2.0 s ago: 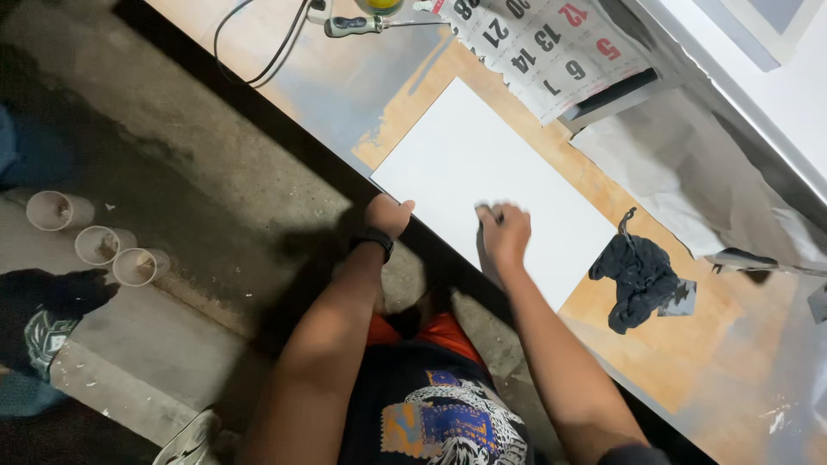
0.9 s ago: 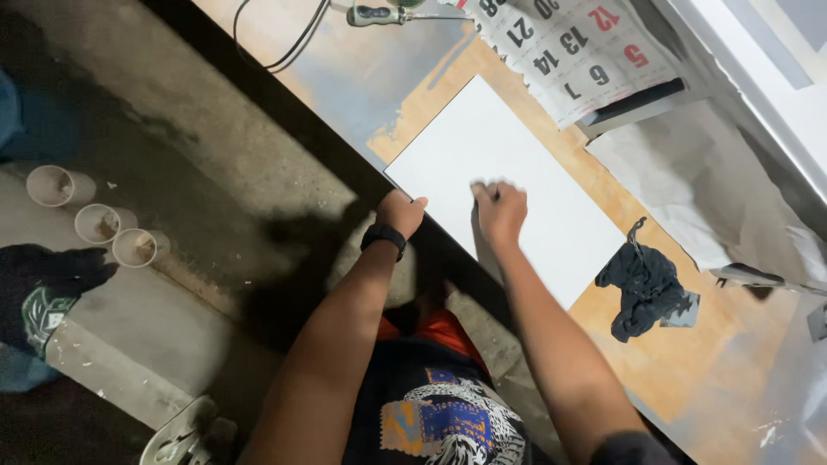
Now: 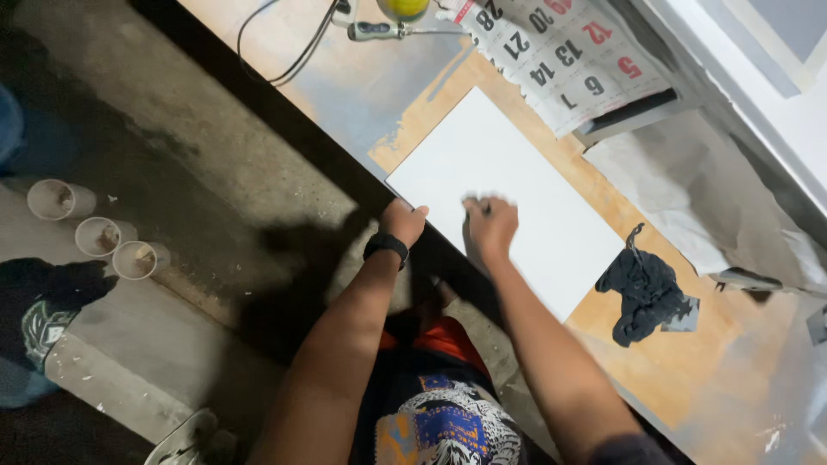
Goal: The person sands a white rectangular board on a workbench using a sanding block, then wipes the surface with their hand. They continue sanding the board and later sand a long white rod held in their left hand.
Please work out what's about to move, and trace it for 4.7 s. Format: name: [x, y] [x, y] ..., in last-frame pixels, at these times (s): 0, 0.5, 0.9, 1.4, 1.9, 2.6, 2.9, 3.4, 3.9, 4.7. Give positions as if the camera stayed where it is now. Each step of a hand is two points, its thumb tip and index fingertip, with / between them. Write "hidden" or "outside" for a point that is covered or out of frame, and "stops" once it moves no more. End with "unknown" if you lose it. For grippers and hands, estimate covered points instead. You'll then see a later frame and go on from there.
folded gray sandpaper: [479, 204] [478, 226] [471, 245] [467, 228] [467, 202] [470, 244] [452, 192] [456, 179] [475, 192] [490, 223]
right hand: [464, 202]/[478, 213] [463, 223]/[477, 233] [458, 243]/[470, 253] [451, 225]/[465, 236] [453, 199]/[466, 211] [457, 244]/[471, 254] [439, 193]/[452, 201] [445, 178]/[456, 184] [461, 190]/[475, 199] [477, 222]/[491, 231]

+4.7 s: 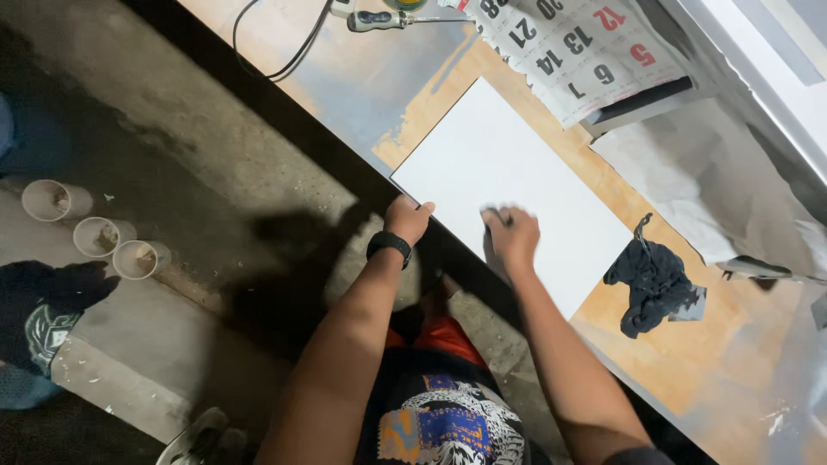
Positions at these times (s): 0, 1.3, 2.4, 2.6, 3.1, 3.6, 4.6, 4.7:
folded gray sandpaper: [498, 216] [526, 262] [533, 271] [529, 220] [539, 258] [540, 274] [544, 255] [546, 284]
left hand: [431, 209]/[418, 205] [434, 208]/[420, 204] [464, 229]/[438, 230] stops
right hand: [485, 215]/[499, 224] [512, 261]/[526, 271] [518, 269]/[534, 280] [519, 217]/[529, 227] [527, 253]/[540, 265] [531, 271]/[544, 284] [531, 251]/[544, 263] [535, 281]/[549, 292]

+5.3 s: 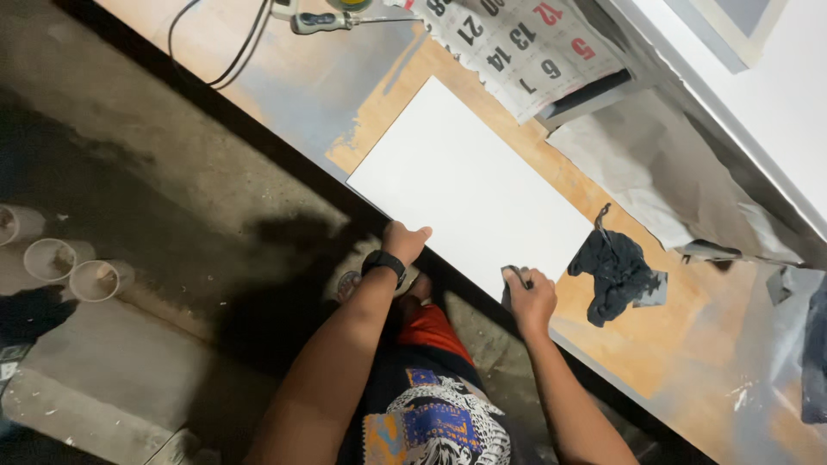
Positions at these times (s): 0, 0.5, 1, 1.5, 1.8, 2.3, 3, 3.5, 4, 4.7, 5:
folded gray sandpaper: [516, 278] [521, 278] [522, 264] [520, 247] [522, 256] [521, 288] [519, 230] [513, 258] [501, 255] [412, 284] [375, 277]
left hand: [429, 227]/[404, 229] [427, 228]/[400, 229] [428, 230]/[402, 231] [429, 231]/[404, 236] [426, 229]/[407, 241] [429, 230]/[404, 231] [427, 230]/[401, 231] [425, 228]/[401, 228] [411, 272]/[407, 264] [399, 277]/[397, 279] [366, 277]/[355, 290]
right hand: [507, 274]/[519, 283] [508, 276]/[521, 286] [508, 260]/[520, 270] [508, 243]/[518, 254] [508, 251]/[520, 265] [506, 282]/[519, 295] [507, 226]/[519, 236] [500, 250]/[513, 260] [498, 243]/[492, 256] [495, 277]/[491, 263] [465, 263]/[501, 241]

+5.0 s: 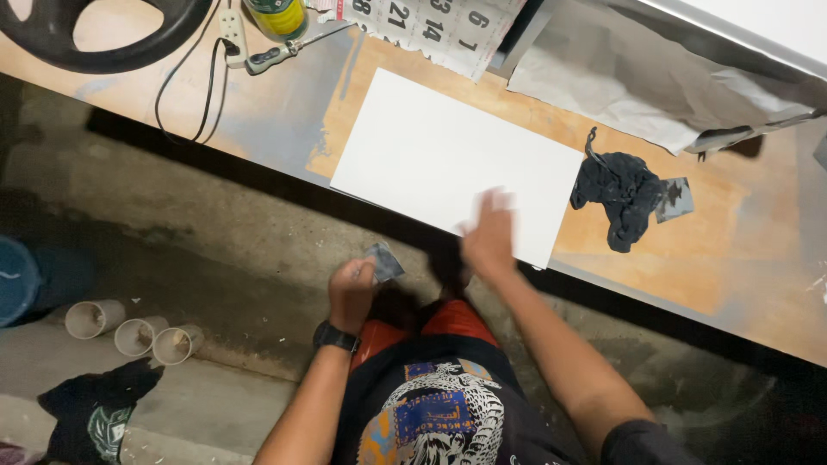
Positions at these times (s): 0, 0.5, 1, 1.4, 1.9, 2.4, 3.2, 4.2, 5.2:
folded gray sandpaper: [382, 264] [374, 258] [384, 256] [366, 245] [355, 251] [345, 245] [337, 258] [346, 246] [396, 234]
left hand: [374, 266]/[368, 281] [361, 263]/[368, 266] [376, 259]/[379, 268] [355, 242]/[362, 253] [342, 253]/[353, 259] [335, 248]/[346, 252] [323, 263]/[336, 265] [331, 244]/[345, 250] [386, 232]/[393, 236]
right hand: [460, 226]/[490, 195] [494, 183]/[527, 161] [499, 166]/[521, 144] [382, 252]/[374, 227] [377, 290]/[372, 288] [337, 234]/[332, 203] [367, 123]/[373, 84] [408, 228]/[394, 211] [424, 309]/[411, 301]

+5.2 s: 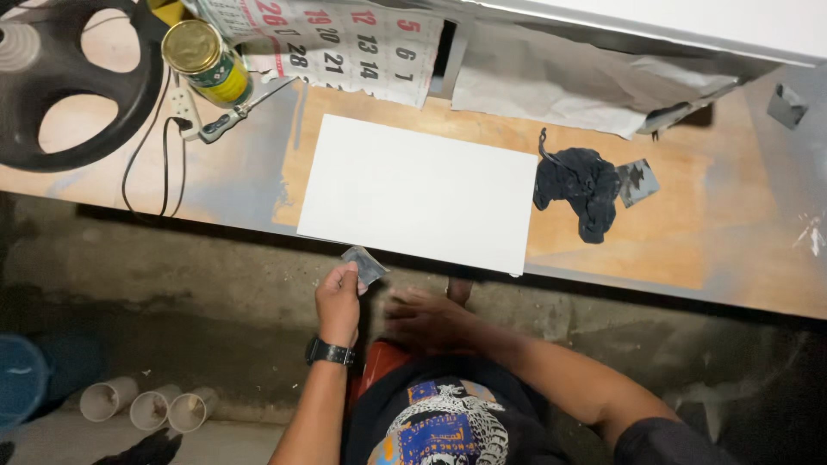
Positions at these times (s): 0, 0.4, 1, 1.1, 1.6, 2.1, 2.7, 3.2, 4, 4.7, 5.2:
folded gray sandpaper: [363, 267] [375, 268] [383, 272] [384, 270] [390, 276] [409, 281] [421, 287] [422, 288] [420, 286] [399, 307] [366, 319]
left hand: [352, 267]/[361, 269] [365, 266]/[373, 270] [373, 268]/[379, 273] [374, 268]/[381, 272] [381, 274]/[384, 272] [400, 279]/[402, 276] [411, 288]/[412, 285] [411, 289]/[412, 285] [409, 289]/[410, 287] [387, 309]/[387, 306] [362, 313]/[365, 308]
right hand: [406, 335]/[393, 329] [470, 276]/[485, 232] [460, 255]/[479, 222] [412, 301]/[420, 251] [506, 203]/[511, 175] [448, 264]/[440, 222] [494, 201]/[495, 165] [459, 188]/[456, 155] [469, 313]/[451, 310] [419, 305]/[387, 283] [401, 191]/[396, 163]

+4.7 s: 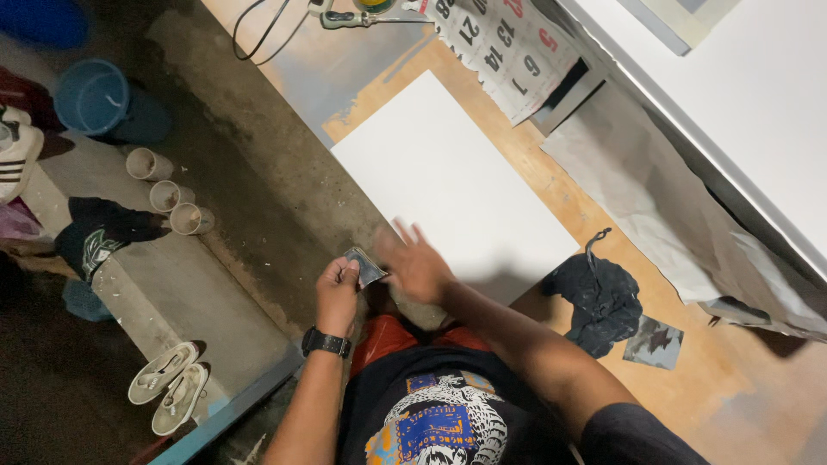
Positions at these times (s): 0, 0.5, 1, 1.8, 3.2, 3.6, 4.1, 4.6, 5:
folded gray sandpaper: [366, 269] [335, 256] [344, 209] [387, 224] [448, 253] [446, 260] [450, 256] [454, 259] [436, 200]
left hand: [355, 262]/[357, 260] [336, 249]/[341, 248] [334, 200]/[340, 207] [383, 225]/[385, 222] [438, 256]/[437, 260] [431, 258]/[437, 260] [434, 256]/[439, 242] [413, 244]/[402, 242] [421, 241]/[402, 233]
right hand: [381, 281]/[371, 242] [444, 179]/[461, 154] [354, 270]/[352, 272] [378, 218]/[378, 216] [450, 242]/[445, 243] [456, 259]/[460, 256] [449, 252]/[461, 234] [443, 263]/[459, 247] [421, 206]/[440, 200]

